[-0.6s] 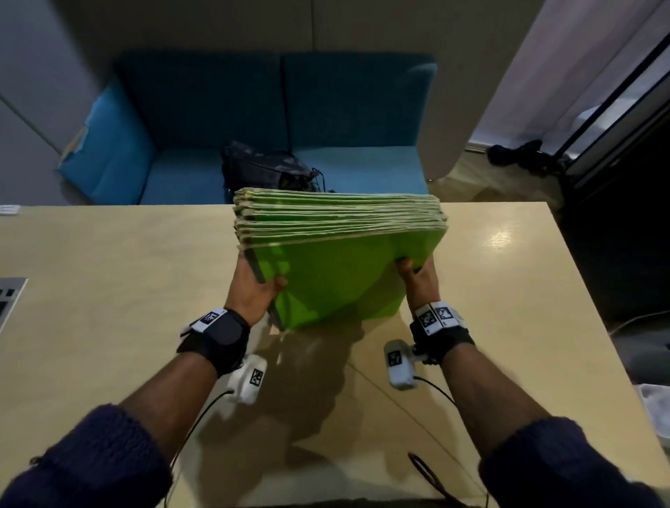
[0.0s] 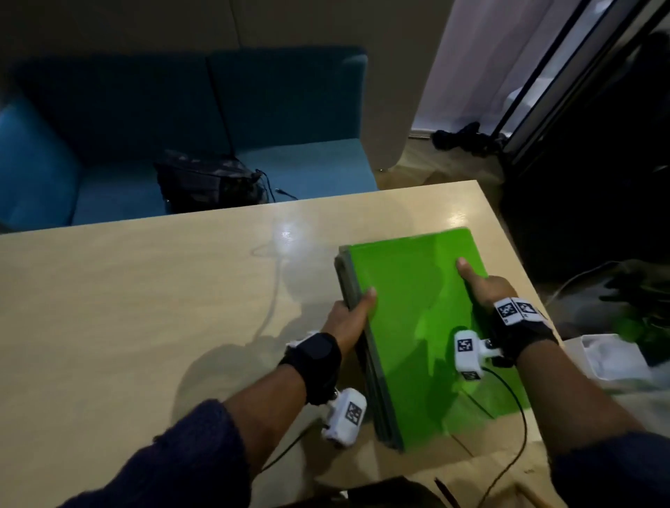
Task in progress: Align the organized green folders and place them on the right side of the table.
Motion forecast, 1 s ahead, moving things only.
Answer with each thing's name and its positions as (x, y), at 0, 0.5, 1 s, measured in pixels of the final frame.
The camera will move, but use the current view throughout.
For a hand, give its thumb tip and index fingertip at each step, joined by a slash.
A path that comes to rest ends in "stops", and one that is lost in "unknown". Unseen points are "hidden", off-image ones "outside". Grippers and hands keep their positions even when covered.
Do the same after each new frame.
stack of green folders: (427, 335) (473, 356) (465, 358)
left hand: (372, 283)/(359, 303) (433, 309)/(415, 339) (419, 310)/(384, 323)
right hand: (459, 256)/(473, 295) (502, 282)/(509, 321) (490, 294)/(515, 307)

